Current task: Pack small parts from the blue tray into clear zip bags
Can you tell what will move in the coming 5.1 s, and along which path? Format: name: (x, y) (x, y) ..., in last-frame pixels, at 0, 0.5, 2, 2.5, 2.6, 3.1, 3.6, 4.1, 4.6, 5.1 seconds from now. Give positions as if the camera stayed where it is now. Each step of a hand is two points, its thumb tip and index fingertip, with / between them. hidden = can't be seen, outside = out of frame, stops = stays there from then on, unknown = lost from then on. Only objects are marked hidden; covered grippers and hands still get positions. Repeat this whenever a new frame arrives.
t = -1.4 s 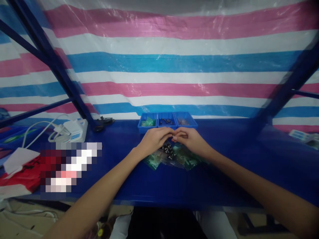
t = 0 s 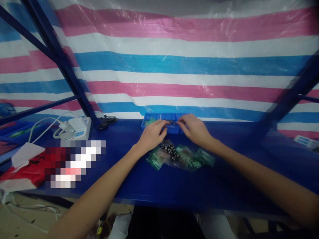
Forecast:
left hand: (167, 129)/(171, 125) (167, 133)/(170, 132) (175, 140)/(175, 139) (177, 141)/(175, 140) (176, 139)/(174, 140) (176, 141)/(175, 138) (177, 139)/(175, 138) (174, 135)/(178, 134) (177, 139)/(176, 139) (177, 138)/(175, 140)
right hand: (179, 123)/(177, 124) (188, 129)/(187, 132) (181, 138)/(177, 136) (180, 138)/(178, 136) (179, 139)/(177, 136) (177, 138)/(178, 138) (177, 139)/(176, 141) (177, 138)/(178, 141) (178, 136)/(179, 138) (179, 137)/(177, 137)

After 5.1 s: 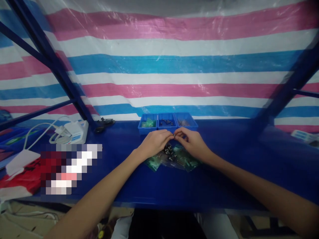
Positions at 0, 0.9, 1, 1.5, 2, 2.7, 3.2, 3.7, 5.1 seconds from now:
small clear zip bag: hidden hidden hidden (167, 142) (172, 136) (173, 135) (171, 133) (173, 132) (174, 132)
left hand: (173, 138)/(172, 140) (165, 141)/(163, 141) (165, 142)/(163, 141) (165, 141)/(167, 138) (170, 137)/(172, 132) (168, 136)/(175, 129) (168, 133)/(170, 133) (170, 138)/(174, 128) (170, 139)/(176, 130)
right hand: (176, 137)/(174, 137) (174, 144)/(172, 144) (172, 146)/(171, 146) (172, 145)/(171, 145) (174, 138)/(174, 141) (176, 131)/(177, 139) (173, 134)/(172, 133) (175, 134)/(174, 136) (174, 134)/(177, 139)

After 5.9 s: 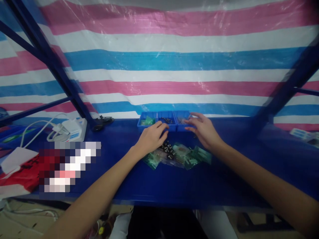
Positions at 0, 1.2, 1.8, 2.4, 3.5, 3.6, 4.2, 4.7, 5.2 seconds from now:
left hand: (167, 132)/(168, 129) (170, 137)/(170, 136) (174, 139)/(170, 137) (171, 134)/(170, 136) (173, 137)/(170, 136) (173, 136)/(170, 137) (171, 133)/(170, 133) (170, 136)/(171, 134) (170, 137)/(171, 135)
right hand: (188, 118)/(189, 113) (178, 136)/(173, 134) (175, 135)/(173, 134) (172, 137)/(172, 136) (173, 132)/(174, 135) (174, 131)/(174, 136) (172, 136)/(172, 139) (175, 135)/(175, 137) (175, 135)/(174, 137)

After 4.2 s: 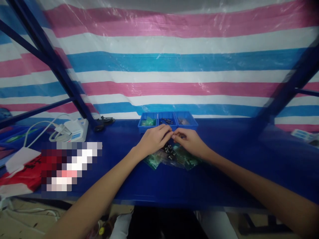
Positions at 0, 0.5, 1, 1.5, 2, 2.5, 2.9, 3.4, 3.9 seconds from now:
small black part: (173, 134) (173, 134) (172, 134) (171, 134) (170, 135) (172, 134) (172, 127) hidden hidden
left hand: (172, 133)/(171, 134) (171, 137)/(172, 135) (171, 137)/(171, 136) (168, 135)/(172, 133) (171, 137)/(169, 136) (171, 137)/(172, 136) (167, 132)/(167, 129) (164, 139)/(163, 139) (167, 142)/(164, 142)
right hand: (173, 136)/(172, 140) (175, 136)/(175, 138) (175, 135)/(174, 138) (175, 136)/(173, 137) (171, 138)/(173, 139) (172, 136)/(173, 137) (172, 127)/(171, 129) (174, 138)/(172, 139) (172, 142)/(172, 145)

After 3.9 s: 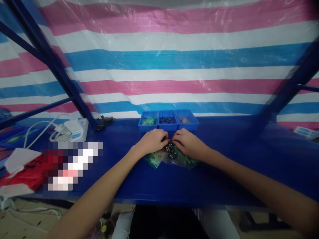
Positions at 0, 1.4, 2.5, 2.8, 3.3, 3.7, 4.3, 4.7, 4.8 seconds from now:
left hand: (168, 140)/(165, 141) (171, 134)/(171, 138) (173, 133)/(171, 137) (173, 132)/(170, 140) (172, 138)/(171, 137) (174, 137)/(170, 139) (172, 133)/(169, 138) (171, 134)/(172, 133) (172, 136)/(171, 136)
right hand: (173, 141)/(172, 144) (172, 139)/(171, 140) (176, 135)/(173, 134) (174, 136)/(173, 135) (174, 134)/(173, 136) (175, 132)/(177, 140) (173, 136)/(172, 136) (173, 133)/(174, 137) (173, 133)/(175, 136)

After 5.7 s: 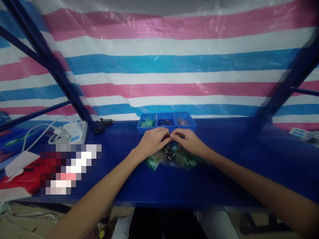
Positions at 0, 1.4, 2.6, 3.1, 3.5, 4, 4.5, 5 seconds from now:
small clear zip bag: hidden (181, 141) (174, 135) (170, 135) (174, 132) (173, 126) (182, 123) (183, 122)
left hand: (172, 138)/(168, 137) (166, 138)/(166, 138) (170, 136)/(170, 133) (167, 132)/(166, 133) (169, 137)/(174, 130) (169, 133)/(169, 131) (167, 135)/(168, 133) (167, 136)/(168, 135)
right hand: (171, 135)/(171, 140) (178, 146)/(176, 142) (174, 133)/(174, 133) (172, 136)/(172, 139) (174, 131)/(175, 138) (178, 126)/(176, 129) (181, 129)/(178, 129) (174, 151)/(175, 145)

